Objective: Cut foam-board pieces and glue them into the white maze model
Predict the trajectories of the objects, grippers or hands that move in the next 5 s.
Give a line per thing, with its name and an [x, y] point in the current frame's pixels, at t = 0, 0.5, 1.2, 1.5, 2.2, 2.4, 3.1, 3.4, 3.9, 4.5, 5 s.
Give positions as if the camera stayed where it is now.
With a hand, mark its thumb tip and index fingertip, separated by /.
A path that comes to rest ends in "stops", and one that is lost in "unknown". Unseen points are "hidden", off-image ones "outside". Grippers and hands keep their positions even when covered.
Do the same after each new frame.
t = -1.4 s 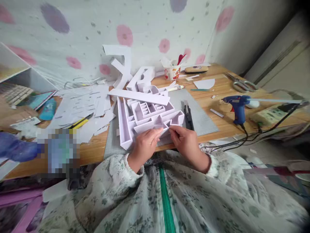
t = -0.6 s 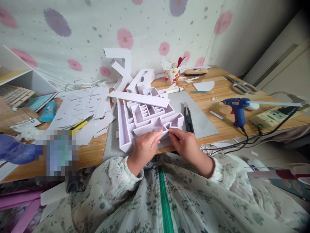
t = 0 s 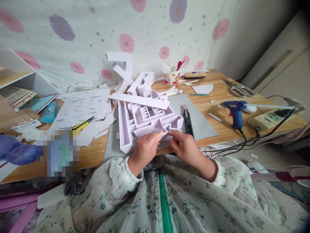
white foam-board maze model: [147, 120] [147, 121] [147, 120] [142, 118] [140, 120] [138, 119] [140, 118] [140, 118] [140, 118] [150, 123] [152, 125]
black utility knife: [187, 122] [187, 122] [187, 122] [187, 122] [187, 122] [187, 122] [183, 119] [185, 121] [202, 148] [192, 147] [184, 142]
left hand: [157, 138]/[163, 134] [153, 141]/[158, 132] [155, 140]/[159, 136] [152, 144]/[156, 133] [120, 128]/[123, 130] [121, 131]/[124, 133] [127, 136]/[127, 132] [134, 141]/[137, 139] [160, 116]/[165, 116] [176, 119]/[178, 117] [176, 123]/[178, 117]
right hand: [172, 140]/[166, 135] [171, 151]/[167, 137] [169, 153]/[165, 138] [173, 152]/[168, 140] [179, 131]/[174, 128] [181, 125]/[176, 123] [183, 126]/[186, 118] [185, 124]/[187, 114] [210, 149]/[195, 137] [196, 156]/[194, 146] [202, 151]/[187, 133]

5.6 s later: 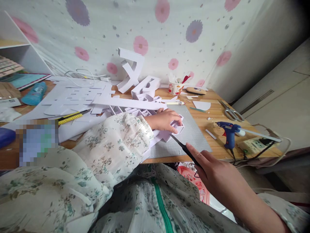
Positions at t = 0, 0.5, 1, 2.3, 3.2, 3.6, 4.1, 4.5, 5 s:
black utility knife: [189, 153] [187, 152] [186, 153] [185, 154] [184, 154] [184, 155] [185, 154] [181, 158] [183, 154]
right hand: [205, 165]/[187, 145] [200, 164]/[187, 146] [196, 164]/[185, 146] [194, 165]/[184, 148] [194, 165]/[184, 147] [194, 167]/[183, 149] [194, 167]/[184, 149] [193, 168]/[181, 151] [193, 166]/[183, 149]

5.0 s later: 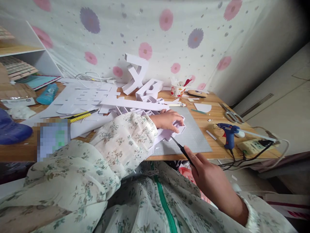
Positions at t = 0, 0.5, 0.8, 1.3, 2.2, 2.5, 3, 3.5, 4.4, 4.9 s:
white foam-board maze model: [158, 131] [158, 131] [158, 131] [155, 130] [152, 122] stops
black utility knife: [185, 152] [183, 155] [182, 154] [196, 158] [211, 150] [209, 150] [206, 151] [203, 145] [204, 141] [204, 141]
left hand: [178, 132]/[181, 127] [178, 132]/[181, 127] [178, 132]/[181, 127] [177, 118]/[179, 118] [178, 177]/[183, 161] [175, 173]/[179, 155] [189, 185]/[194, 178] [175, 166]/[179, 156] unknown
right hand: [194, 164]/[185, 148] [195, 165]/[183, 149] [194, 164]/[182, 149] [199, 167]/[192, 149] [207, 162]/[211, 144] [207, 161]/[210, 144] [204, 162]/[206, 144] [206, 154]/[203, 139] [194, 149]/[191, 143] [160, 112]/[159, 103]

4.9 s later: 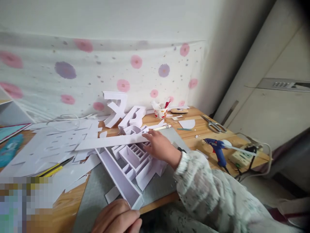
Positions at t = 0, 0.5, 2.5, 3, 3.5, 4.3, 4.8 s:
long white foam-board strip: [115, 141] [119, 139] [127, 225] [117, 219] [102, 232] [134, 149] [138, 143]
right hand: [146, 146]/[143, 135] [146, 149]/[144, 136] [183, 210]/[180, 212] [156, 222]/[148, 202] [139, 208]/[136, 199] [179, 162]/[176, 158] [175, 156]/[173, 156]

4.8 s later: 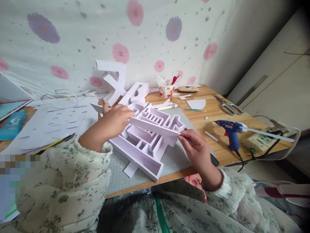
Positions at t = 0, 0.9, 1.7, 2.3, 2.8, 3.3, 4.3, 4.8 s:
long white foam-board strip: [138, 122] [135, 121] [135, 122] [134, 121] [131, 117] [132, 118] stops
black utility knife: [212, 159] [212, 159] [212, 159] [199, 145] [223, 143] [280, 155] [191, 148] [184, 145]
left hand: [129, 118]/[133, 122] [148, 123]/[149, 127] [150, 124]/[153, 126] [149, 124]/[152, 125] [151, 124]/[154, 126] stops
right hand: [180, 137]/[178, 137] [179, 136]/[177, 136] [183, 137]/[180, 137] [198, 150]/[196, 138] [232, 140]/[219, 128] [246, 144]/[268, 134] [170, 148]/[183, 147] [166, 146]/[179, 144]

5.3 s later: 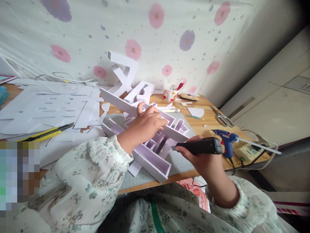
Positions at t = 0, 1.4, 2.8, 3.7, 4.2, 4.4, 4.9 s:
long white foam-board strip: [144, 116] [75, 148] outside outside outside outside outside
black utility knife: [200, 146] hidden [169, 226] [125, 211] [126, 214] [121, 215] [116, 220]
left hand: [161, 124]/[162, 129] [129, 138]/[134, 136] [17, 208]/[75, 209] [84, 201]/[83, 208] [86, 198]/[85, 205] [88, 199]/[86, 202] [87, 198]/[81, 212]

